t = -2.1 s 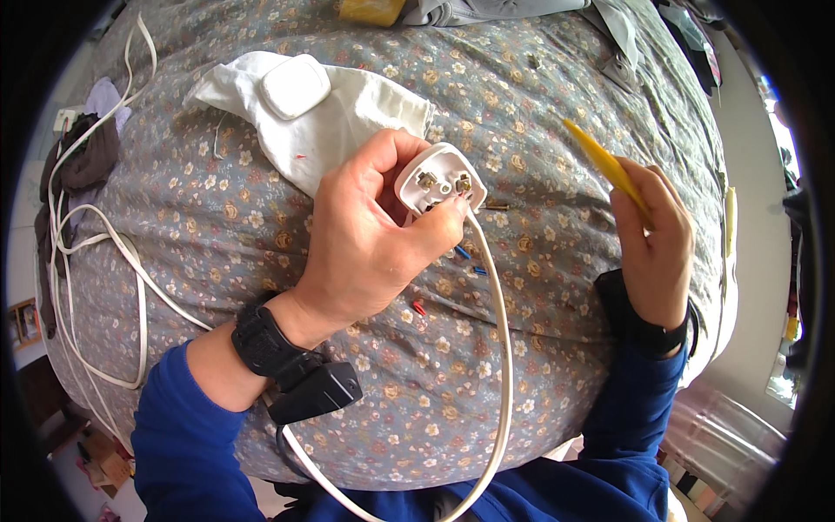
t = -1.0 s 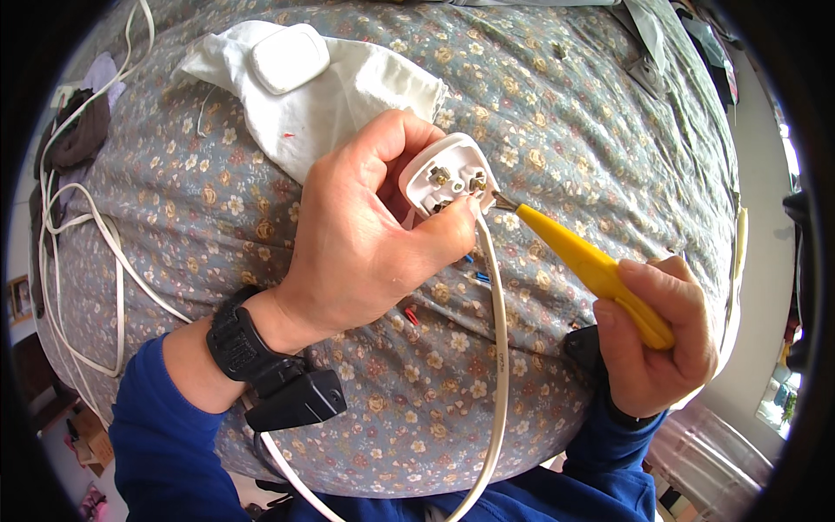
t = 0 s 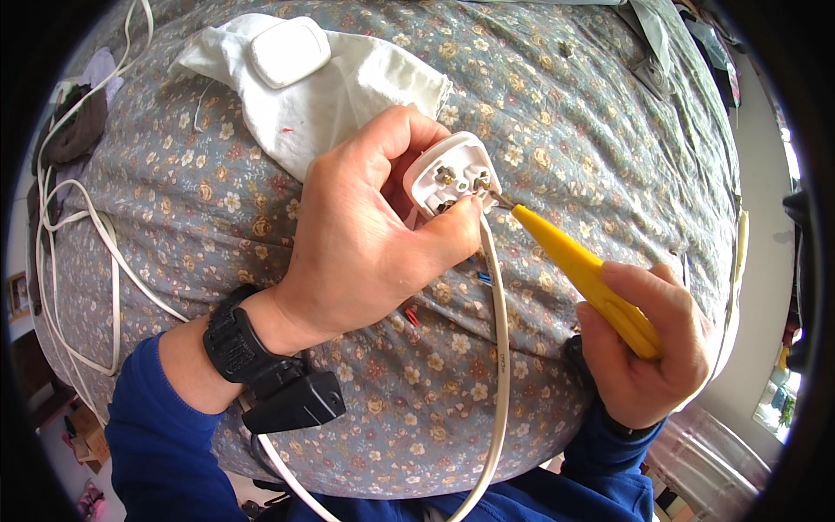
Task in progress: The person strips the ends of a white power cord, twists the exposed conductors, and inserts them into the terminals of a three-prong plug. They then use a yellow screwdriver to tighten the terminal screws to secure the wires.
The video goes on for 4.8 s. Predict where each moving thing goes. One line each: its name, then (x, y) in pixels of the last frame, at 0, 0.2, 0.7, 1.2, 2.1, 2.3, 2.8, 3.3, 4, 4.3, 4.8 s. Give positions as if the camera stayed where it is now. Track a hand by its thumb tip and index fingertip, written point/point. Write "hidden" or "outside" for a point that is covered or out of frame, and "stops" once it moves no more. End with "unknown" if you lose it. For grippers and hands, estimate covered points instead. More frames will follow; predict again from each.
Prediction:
white three-prong plug body: (451, 176) (451, 175) (453, 177) (453, 179) (455, 177) (456, 178) (460, 171) (474, 177) stops
yellow tester screwdriver: (587, 275) (590, 275) (581, 273) (578, 283) (579, 258) (579, 256) (569, 248) (571, 280) (551, 244) (565, 261) (569, 264)
white power cord: (504, 372) (503, 371) (504, 371) (503, 375) (502, 373) (502, 373) (504, 399) (498, 439) stops
left hand: (461, 206)/(461, 168) (464, 206)/(463, 168) (464, 208)/(461, 167) (465, 209)/(460, 167) (467, 203)/(457, 166) (468, 204)/(460, 166) (477, 197)/(458, 167) (485, 191)/(470, 165) (488, 192)/(467, 162) (485, 189)/(467, 162) (491, 193)/(469, 165)
right hand: (575, 300)/(606, 262) (578, 301)/(608, 262) (573, 301)/(598, 261) (574, 309)/(601, 255) (569, 271)/(589, 244) (576, 268)/(593, 234) (569, 273)/(578, 224) (592, 259)/(555, 241) (549, 267)/(567, 257) (552, 267)/(580, 268) (547, 261)/(566, 246)

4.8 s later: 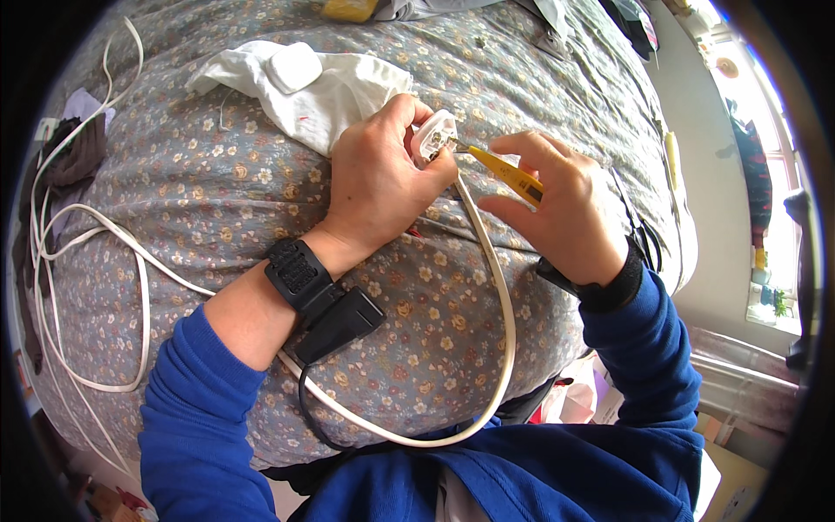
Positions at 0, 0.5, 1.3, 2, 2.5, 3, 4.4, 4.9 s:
yellow tester screwdriver: (513, 177) (493, 164) (509, 179) (511, 179) (487, 156) (498, 158) (483, 154) (511, 173)
right hand: (497, 180)/(507, 166) (492, 184)/(505, 169) (491, 181)/(503, 166) (492, 179)/(511, 168) (501, 168)/(506, 163) (516, 178)/(503, 145) (518, 182)/(498, 152) (506, 187)/(490, 150)

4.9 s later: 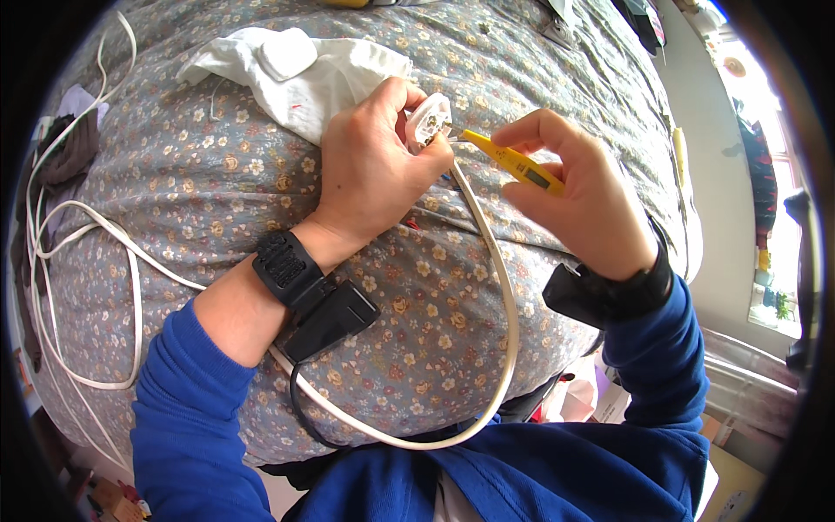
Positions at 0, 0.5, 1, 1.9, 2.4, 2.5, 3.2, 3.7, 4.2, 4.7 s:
white three-prong plug body: (428, 121) (428, 121) (428, 122) (426, 120) (425, 116) (425, 115) (424, 115) (418, 107) stops
yellow tester screwdriver: (517, 164) (494, 147) (492, 147) (493, 150) (506, 159) (495, 148) (479, 137) (491, 165) (525, 153) (523, 156)
right hand: (511, 179)/(494, 140) (511, 166)/(511, 149) (504, 152)/(502, 169) (488, 159)/(489, 167) (490, 168)/(502, 139) (496, 161)/(508, 151) (478, 146)/(500, 154) (504, 184)/(511, 144) (528, 176)/(533, 142) (524, 178)/(533, 144)

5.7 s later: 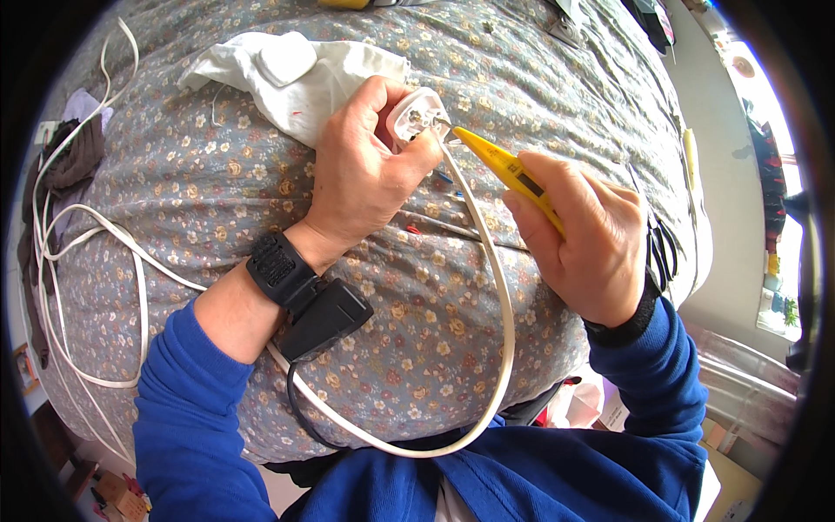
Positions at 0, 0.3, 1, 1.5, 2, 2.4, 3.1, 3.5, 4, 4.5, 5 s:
white three-prong plug body: (419, 119) (415, 117) (412, 104) (432, 116) (432, 119) (426, 112) (430, 108) (431, 116) (434, 123) (437, 120) (440, 132)
yellow tester screwdriver: (513, 174) (508, 160) (484, 90) (461, 97) stops
white power cord: (509, 326) (507, 325) (517, 321) (514, 278) (518, 258) (517, 248) (531, 239) (523, 256) (531, 276) stops
left hand: (436, 132)/(420, 117) (433, 131)/(416, 117) (430, 116)/(416, 90) (435, 148)/(428, 92) (427, 152)/(421, 90) (422, 145)/(412, 86) (426, 137)/(410, 77) (429, 135)/(413, 88) (430, 150)/(421, 94) (434, 146)/(426, 89) (423, 156)/(429, 102)
right hand: (506, 196)/(530, 171) (511, 177)/(527, 172) (496, 118)/(467, 83) (462, 142)/(443, 108) (471, 147)/(446, 110) (506, 104)/(508, 92) (471, 126)/(457, 157) (461, 141)/(466, 164) (458, 151)/(467, 181) (457, 134)/(451, 162) (455, 150)/(429, 157)

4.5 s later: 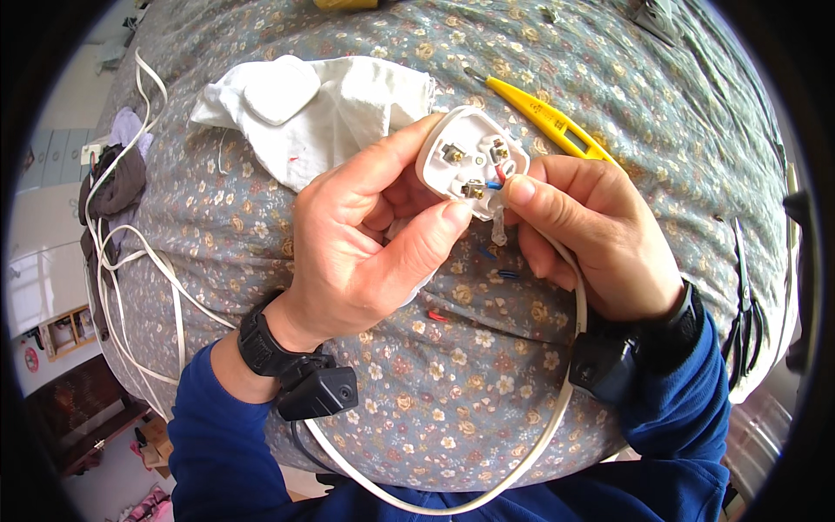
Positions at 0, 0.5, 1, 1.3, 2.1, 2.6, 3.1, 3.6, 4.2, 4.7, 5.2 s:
white three-prong plug body: (474, 161) (477, 177) (468, 163) (460, 153) (467, 171) (468, 176) (458, 169) (443, 162) (450, 159) (448, 158) (458, 157)
yellow tester screwdriver: (551, 121) (551, 121) (551, 121) (551, 121) (551, 121) (551, 121) (551, 121) (551, 121) (551, 121) (551, 121) (600, 120)
white power cord: (566, 389) (569, 390) (558, 388) (547, 378) (547, 409) (544, 413) (526, 428) (537, 394) (524, 421) (530, 376) (527, 381)
left hand: (460, 207)/(457, 113) (447, 217)/(464, 131) (445, 199)/(449, 117) (433, 183)/(439, 110) (435, 198)/(450, 128) (441, 209)/(452, 131) (476, 216)/(461, 122) (462, 201)/(441, 114) (463, 211)/(442, 105) (461, 199)/(449, 115) (467, 202)/(455, 120)
right hand: (502, 181)/(499, 215) (492, 211)/(470, 207) (490, 195)/(480, 173) (504, 210)/(512, 182) (506, 237)/(519, 250) (496, 239)/(514, 264) (473, 237)/(488, 254) (481, 273)/(492, 277) (476, 261)/(491, 269) (561, 229)/(561, 205) (616, 161)/(615, 105)

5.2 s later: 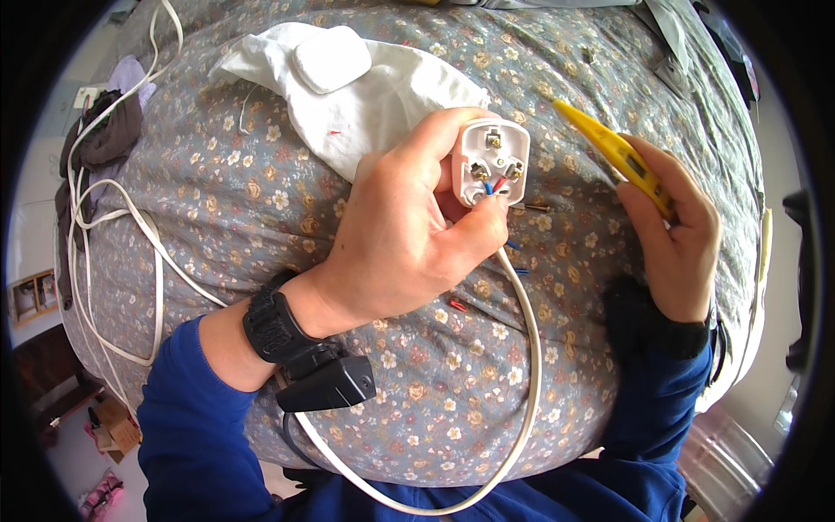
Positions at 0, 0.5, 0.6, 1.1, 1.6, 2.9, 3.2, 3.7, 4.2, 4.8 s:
white three-prong plug body: (492, 162) (501, 164) (502, 164) (504, 166) (505, 167) (506, 167) (506, 167) (506, 169) (509, 171) (502, 165)
yellow tester screwdriver: (620, 154) (585, 272) (573, 270) (586, 246) (581, 246) (592, 251) (587, 248) (570, 263) (573, 262) (587, 265)
right hand: (620, 189)/(628, 142) (600, 363)/(627, 304) (588, 354)/(616, 300) (598, 318)/(620, 271) (592, 323)/(618, 269) (605, 319)/(624, 268) (603, 323)/(621, 269) (573, 325)/(598, 271) (615, 347)/(630, 286) (613, 346)/(632, 270)

